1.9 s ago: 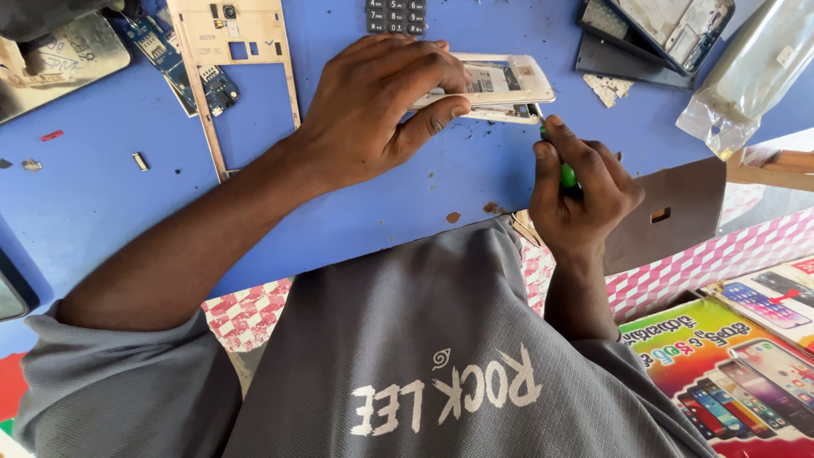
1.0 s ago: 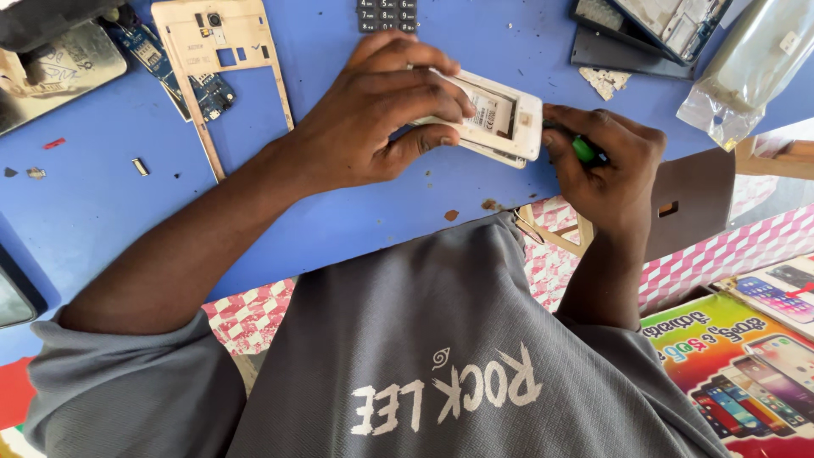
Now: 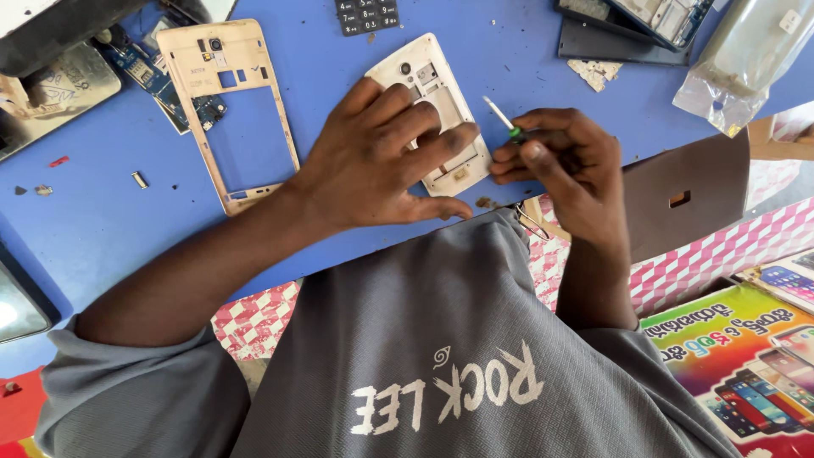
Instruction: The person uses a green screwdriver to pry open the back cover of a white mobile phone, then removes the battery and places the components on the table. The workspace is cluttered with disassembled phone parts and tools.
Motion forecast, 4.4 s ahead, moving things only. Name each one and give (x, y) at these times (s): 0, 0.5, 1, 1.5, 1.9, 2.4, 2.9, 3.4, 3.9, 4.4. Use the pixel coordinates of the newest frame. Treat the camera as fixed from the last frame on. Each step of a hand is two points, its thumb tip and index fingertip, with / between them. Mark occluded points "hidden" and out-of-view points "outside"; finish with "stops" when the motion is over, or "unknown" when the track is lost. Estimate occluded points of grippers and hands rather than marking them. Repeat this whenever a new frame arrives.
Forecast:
green screwdriver: (519, 135) (523, 126) (551, 149) (576, 136) (583, 113) (543, 70) (534, 79) (534, 108) (527, 119) (519, 99)
white phone body with screen: (429, 117) (419, 84) (458, 61) (483, 65) (474, 90) (463, 60) (450, 62) (436, 76) (426, 77) (419, 80)
white phone back cover frame: (429, 114) (419, 82) (458, 57) (485, 61) (473, 84) (462, 55) (451, 59) (436, 72) (424, 71) (418, 77)
white battery label sheet: (439, 120) (423, 97) (453, 65) (478, 71) (469, 90) (459, 62) (446, 62) (430, 66) (420, 67) (412, 71)
left hand: (466, 214)/(470, 122) (453, 176)/(491, 127) (419, 151)/(483, 141) (425, 145)/(457, 152) (417, 154)/(409, 160) (422, 136)/(417, 139) (454, 163)/(459, 101) (426, 140)/(442, 94) (416, 119)/(424, 89) (418, 135)/(429, 101)
right hand: (531, 143)/(519, 122) (534, 129)/(525, 110) (547, 150)/(550, 133) (558, 137)/(572, 112) (565, 109)/(578, 86) (540, 72)/(548, 52) (528, 79)/(539, 50) (521, 108)/(533, 80) (510, 117)/(520, 93) (526, 114)/(520, 90)

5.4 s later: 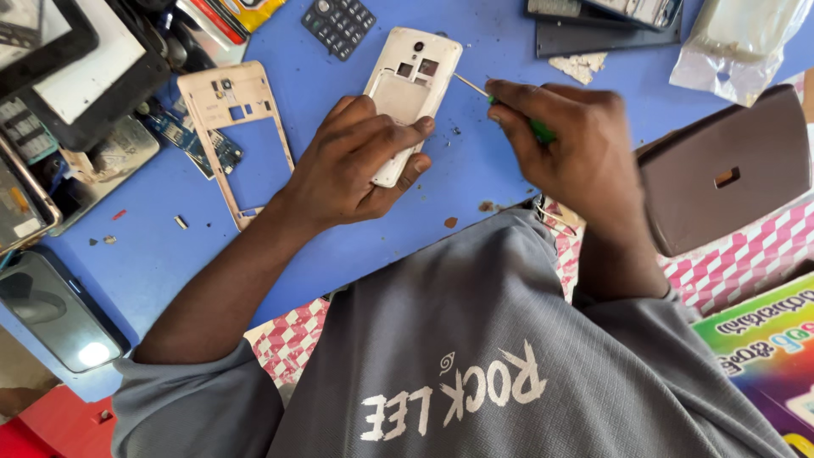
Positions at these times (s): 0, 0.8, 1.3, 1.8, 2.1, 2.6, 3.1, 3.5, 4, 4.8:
green screwdriver: (509, 109) (514, 118) (512, 107) (484, 107) (483, 111) (473, 145) (470, 147) (464, 155) (471, 145) (488, 120)
white phone body with screen: (406, 104) (404, 105) (407, 111) (403, 116) (397, 115) (383, 120) (377, 127) (376, 137) (370, 132) (360, 130)
white phone back cover frame: (406, 102) (403, 103) (405, 104) (403, 112) (396, 111) (383, 117) (376, 121) (375, 129) (364, 119) (352, 115)
left hand: (427, 162)/(424, 126) (416, 158)/(417, 120) (395, 145)/(404, 117) (416, 169)/(418, 132) (418, 180)/(417, 135) (410, 192)/(409, 140) (397, 183)/(401, 137) (396, 187)/(398, 142) (366, 156)/(373, 123) (337, 147)/(356, 115)
right hand: (490, 109)/(495, 85) (496, 124)/(507, 106) (499, 112)/(504, 88) (504, 118)/(478, 102) (490, 126)/(479, 102) (463, 140)/(464, 118) (466, 148)/(467, 126) (455, 154)/(462, 131) (486, 139)/(460, 126) (470, 121)/(468, 91)

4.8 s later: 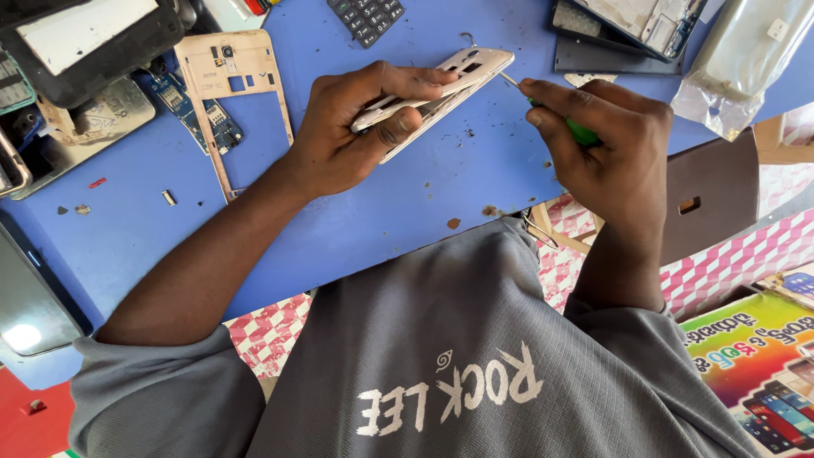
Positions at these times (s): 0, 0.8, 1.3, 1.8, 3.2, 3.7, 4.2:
green screwdriver: (549, 109) (558, 109) (552, 110) (536, 96) (530, 132) (551, 132) (469, 153)
white phone body with screen: (438, 104) (433, 103) (430, 105) (429, 110) (480, 134) (473, 139) (413, 145)
white phone back cover frame: (432, 89) (430, 88) (427, 90) (426, 96) hidden (488, 161) (426, 143)
left hand: (417, 117)/(432, 91) (422, 124)/(435, 96) (421, 127)/(433, 96) (421, 135)/(434, 104) (450, 208)/(493, 276) (405, 198)/(460, 100) (434, 187)/(399, 32)
right hand: (530, 109)/(536, 81) (544, 110)/(542, 87) (541, 114)/(538, 86) (546, 109)/(538, 99) (456, 187)/(473, 177) (477, 188)/(520, 174) (433, 196)/(454, 173)

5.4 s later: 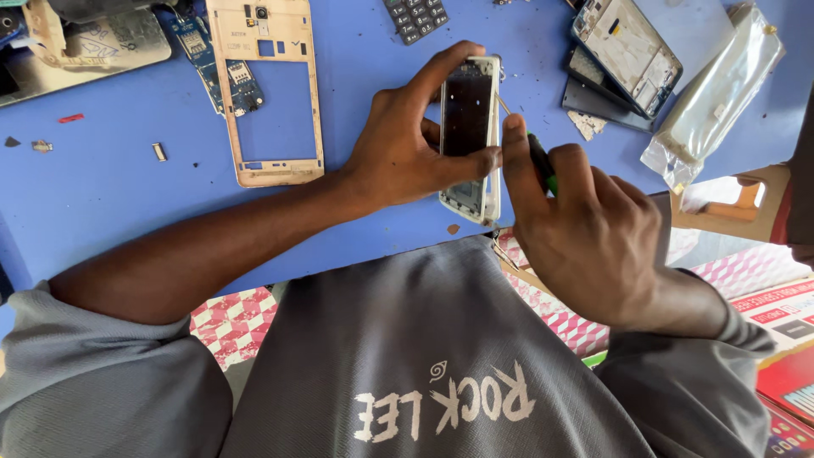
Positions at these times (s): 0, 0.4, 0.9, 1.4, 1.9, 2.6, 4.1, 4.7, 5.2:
green screwdriver: (534, 150) (513, 136) (495, 89) (482, 77) (467, 70) (500, 99) hidden hidden (486, 73)
white phone body with screen: (468, 137) (465, 121) (463, 91) (457, 91) (450, 89) (450, 98) (434, 91) (441, 112) (461, 122)
white phone back cover frame: (493, 140) (486, 121) (482, 87) (473, 87) (465, 79) (470, 93) (449, 87) (463, 113) (482, 138)
left hand: (497, 157)/(478, 42) (496, 146)/(470, 32) (489, 126)/(457, 3) (485, 125)/(449, 6) (479, 126)/(443, 8) (478, 133)/(441, 10) (462, 125)/(416, 9) (465, 143)/(429, 24) (481, 158)/(458, 6)
right hand: (541, 176)/(513, 117) (513, 167)/(502, 104) (510, 122)/(498, 71) (509, 123)/(488, 69) (498, 125)/(472, 63) (501, 103)/(492, 50) (468, 105)/(442, 52) (525, 86)/(510, 18) (453, 92)/(480, 44)

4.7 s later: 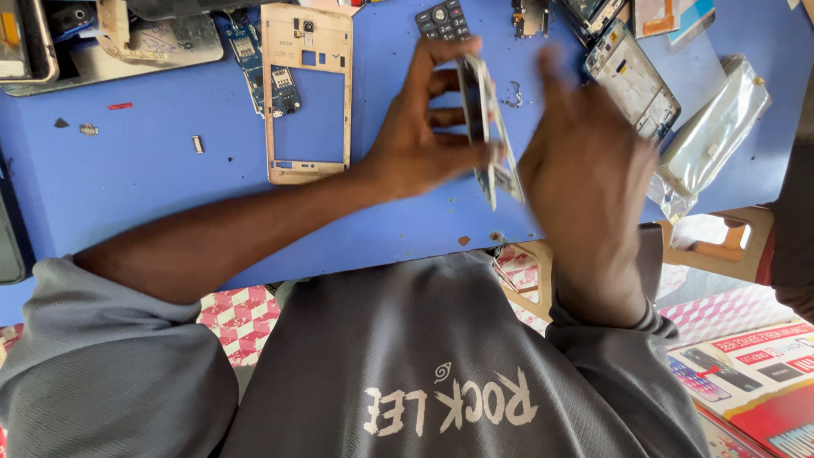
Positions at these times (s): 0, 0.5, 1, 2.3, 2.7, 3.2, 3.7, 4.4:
green screwdriver: hidden (531, 98) (526, 111) (548, 165) (546, 170) (547, 175) (553, 155) (533, 156)
white phone body with screen: (481, 130) (503, 139) (498, 115) (495, 87) (499, 88) (502, 92) (500, 61) (503, 65)
white phone back cover frame: (501, 132) (510, 156) (502, 107) (494, 84) (495, 87) (495, 89) (487, 46) (483, 61)
left hand: (500, 160)/(479, 53) (516, 173)/(510, 39) (514, 170)/(501, 53) (513, 129)/(508, 18) (515, 127)/(509, 20) (520, 125)/(513, 16) (526, 105)/outside (538, 120)/(501, 3)
right hand: (563, 112)/(555, 53) (499, 112)/(528, 72) (519, 111)/(535, 78) (540, 171)/(555, 144) (537, 175)/(554, 147) (536, 169)/(553, 145) (548, 158)/(566, 112) (558, 162)/(528, 124)

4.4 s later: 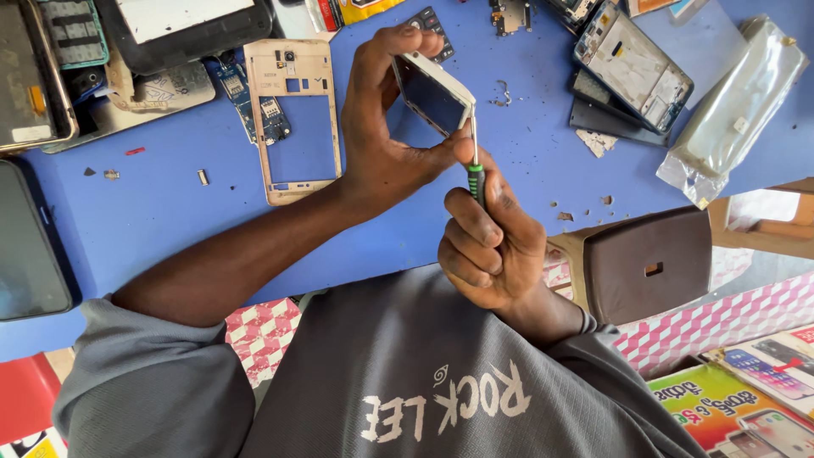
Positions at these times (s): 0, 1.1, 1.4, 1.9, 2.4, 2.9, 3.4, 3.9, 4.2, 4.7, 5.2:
green screwdriver: (476, 176) (491, 133) (596, 94) (521, 93) (461, 93) (451, 84) (463, 83) (448, 72) (459, 89) (470, 106) (489, 115)
white phone body with screen: (432, 97) (408, 79) (383, 87) (417, 113) (427, 101) (426, 107) (416, 67) (412, 64) (414, 78) stops
white phone back cover frame: (448, 80) (494, 91) (497, 98) stops
white battery label sheet: hidden hidden (395, 109) (414, 131) (426, 118) (429, 127) (433, 98) (425, 97) (430, 107) (427, 97) (429, 110)
left hand: (482, 140)/(413, 47) (442, 119)/(376, 9) (393, 74)/outside (396, 43)/(437, 24) (406, 35)/(438, 9) (417, 56)/(414, 12) (396, 41)/(403, 13) (397, 41)/(399, 18) (401, 53)/(398, 32) (378, 41)/(381, 68) (376, 44)/(377, 80)
right hand: (502, 179)/(466, 147) (470, 145)/(480, 112) (578, 95)/(580, 82) outside/(527, 2) (437, 104)/(434, 77) (430, 90)/(435, 79) (440, 79)/(442, 72) (425, 84)/(426, 53) (440, 80)/(440, 74) (457, 91)/(445, 90) (449, 109)/(448, 106)

